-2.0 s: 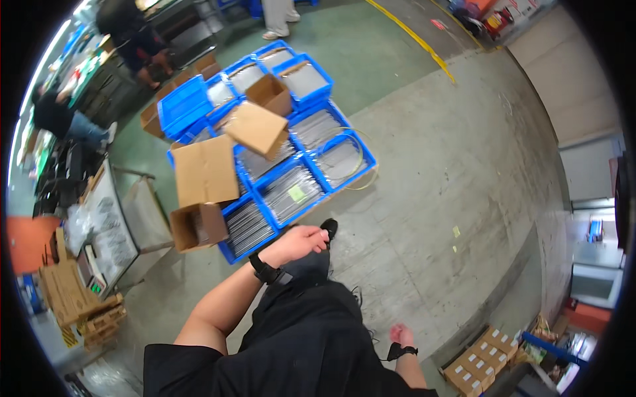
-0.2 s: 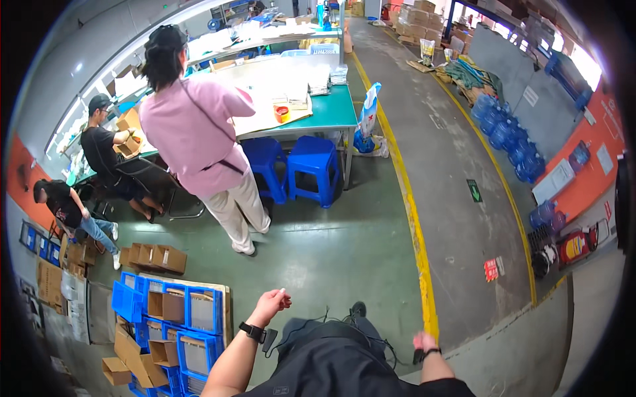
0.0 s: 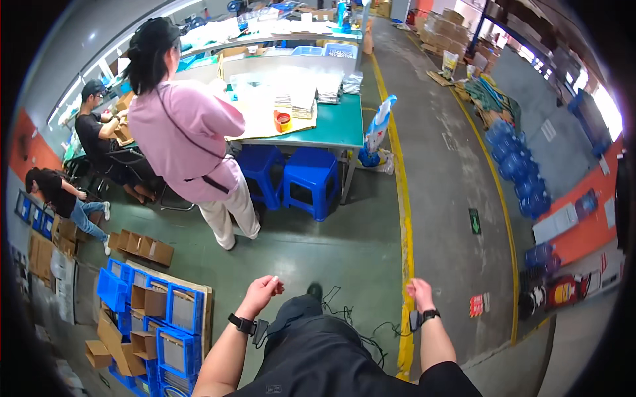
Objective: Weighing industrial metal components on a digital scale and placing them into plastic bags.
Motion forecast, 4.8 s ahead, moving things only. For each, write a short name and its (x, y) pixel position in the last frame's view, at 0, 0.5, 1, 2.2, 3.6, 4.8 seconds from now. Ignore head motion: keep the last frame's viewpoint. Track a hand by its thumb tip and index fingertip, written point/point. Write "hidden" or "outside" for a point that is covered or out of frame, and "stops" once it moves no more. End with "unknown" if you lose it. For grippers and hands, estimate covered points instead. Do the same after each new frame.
clear bag of metal rods: (303, 103) (303, 103) (303, 72) (307, 74) (331, 98) (329, 87)
left hand: (277, 278)/(282, 286) (308, 160)/(311, 167) (311, 146)/(316, 150) (326, 120)/(330, 127) (343, 123)/(342, 132) (345, 120)/(345, 131)
right hand: (414, 280)/(410, 281) (359, 125)/(358, 126) (311, 104)/(314, 97) (329, 112)/(336, 111) (329, 89)/(334, 76) (328, 96)/(335, 94)

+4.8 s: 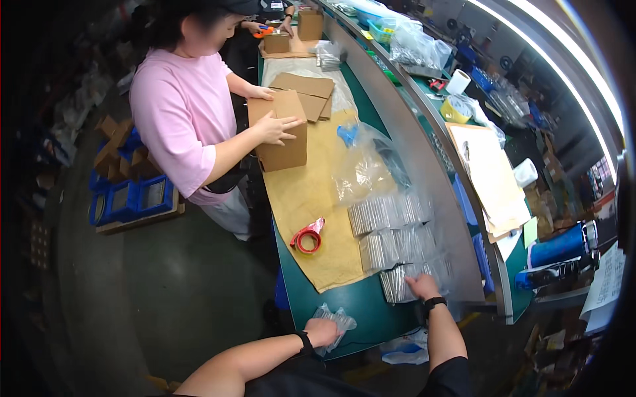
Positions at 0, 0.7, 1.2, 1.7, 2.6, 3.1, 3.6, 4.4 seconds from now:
clear bag of metal rods: (333, 326) (310, 333) (170, 340) (86, 324) (38, 240) (42, 183) (64, 128) (110, 71)
clear bag of metal rods: (400, 283) (360, 335) (237, 350) (103, 269) (52, 200) (57, 163) (75, 122) (112, 78)
left hand: (342, 333)/(328, 334) (312, 336)/(300, 345) (171, 340)/(175, 351) (88, 329)/(93, 334) (38, 244)/(37, 248) (42, 185)/(40, 190) (63, 129)/(62, 131) (110, 70)/(109, 74)
right hand: (405, 279)/(417, 284) (368, 335)/(378, 343) (261, 343)/(274, 355) (113, 266)/(119, 271) (56, 197)/(58, 198) (61, 163)/(61, 166) (76, 124)/(76, 128) (113, 80)/(112, 83)

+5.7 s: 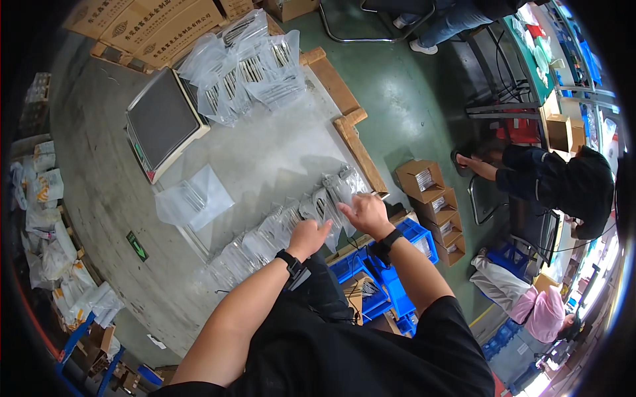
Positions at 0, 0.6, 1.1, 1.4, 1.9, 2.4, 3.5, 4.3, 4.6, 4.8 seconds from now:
clear bag of metal rods: (345, 189) (344, 191) (350, 201) (350, 201) hidden hidden hidden hidden hidden hidden
left hand: (330, 221)/(318, 235) (301, 239)/(293, 242) (225, 282)/(226, 291) (193, 310)/(196, 314) (220, 350)/(213, 350) outside outside (451, 390)/(446, 389) (470, 375)/(467, 375) (485, 362)/(481, 362)
right hand: (346, 205)/(358, 211) (347, 189)/(358, 172) (375, 223)/(370, 221) (314, 345)/(300, 339) (261, 377)/(251, 376) (221, 386)/(219, 385) outside (423, 385)/(421, 385) (455, 375)/(453, 375) (482, 365)/(480, 364)

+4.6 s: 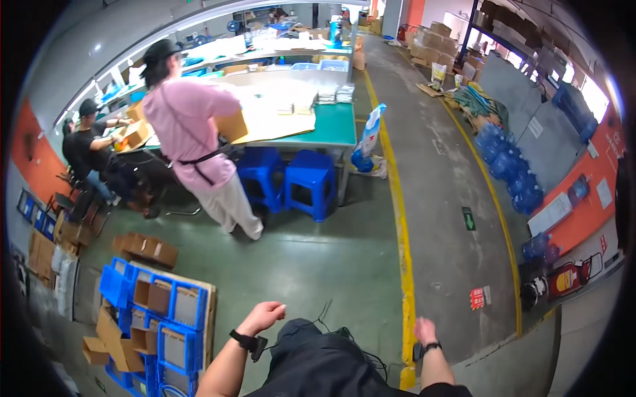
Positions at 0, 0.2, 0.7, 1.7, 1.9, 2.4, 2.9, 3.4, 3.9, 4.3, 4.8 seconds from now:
clear bag of metal rods: (344, 94) (344, 94) (344, 94) (349, 89) (350, 92) (330, 94) (328, 92) (327, 97) (331, 100) (333, 108) (333, 110)
left hand: (287, 306)/(286, 314) (302, 250)/(302, 260) (331, 148)/(330, 156) (346, 132)/(350, 136) (345, 132)/(349, 136) (347, 119)/(348, 124) (335, 90)/(337, 98) (334, 87)/(334, 99) (332, 99)/(331, 104) (335, 106)/(337, 113) (334, 109)/(340, 116)
right hand: (422, 322)/(419, 327) (427, 241)/(423, 246) (407, 138)/(406, 142) (355, 89)/(359, 89) (352, 90)/(357, 90) (335, 91)/(340, 93) (340, 88)/(344, 91) (339, 92)/(340, 92) (337, 87)/(336, 87) (334, 90)/(335, 81) (332, 91)/(336, 87)

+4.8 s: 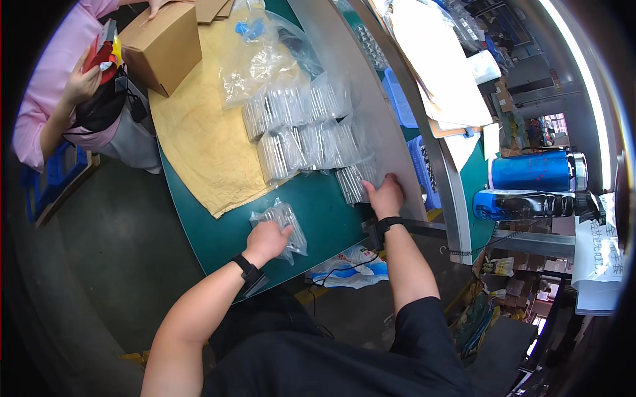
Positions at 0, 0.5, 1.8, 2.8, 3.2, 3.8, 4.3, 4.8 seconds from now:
clear bag of metal rods: (281, 226) (282, 226) (269, 237) (105, 337) (56, 329) hidden hidden hidden
clear bag of metal rods: (357, 181) (352, 186) (304, 221) (114, 323) (47, 291) hidden hidden hidden
left hand: (289, 225)/(275, 245) (289, 230)/(285, 248) (277, 240)/(263, 248) (101, 344)/(106, 345) (53, 334)/(61, 343) unknown
right hand: (366, 182)/(383, 184) (361, 183)/(370, 190) (304, 225)/(317, 231) (109, 329)/(123, 331) (43, 292)/(50, 293) unknown

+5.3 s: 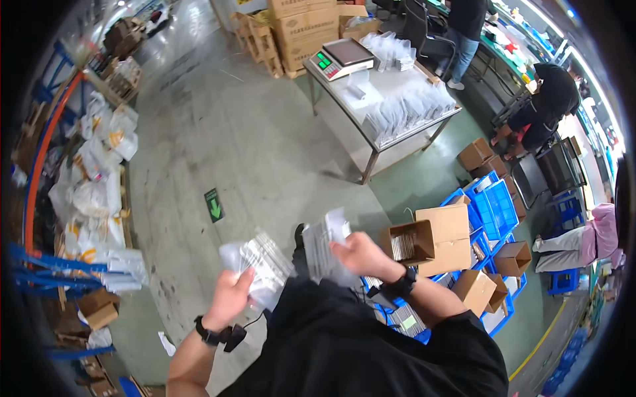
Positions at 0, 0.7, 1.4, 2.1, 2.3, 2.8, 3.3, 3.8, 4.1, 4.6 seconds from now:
clear bag of metal rods: (260, 267) (355, 72) (391, 84) (399, 100) (399, 99) (397, 102) (397, 96) stops
clear bag of metal rods: (327, 249) (390, 74) (421, 92) stops
left hand: (251, 267)/(255, 287) (355, 64)/(345, 73) (395, 82)/(387, 84) (408, 100)/(401, 102) (407, 100)/(397, 102) (393, 94)/(392, 90) (386, 78)/(384, 81) (316, 65)/(315, 68) (300, 67)/(298, 71) (290, 60)/(289, 65)
right hand: (333, 242)/(349, 258) (394, 75)/(397, 88) (424, 93)/(425, 103) (424, 94)/(425, 101) (419, 90)/(420, 94) (393, 91)/(394, 94) (389, 107)/(386, 112) (387, 98)/(397, 104) (389, 103)/(397, 107) (390, 107)/(393, 111)

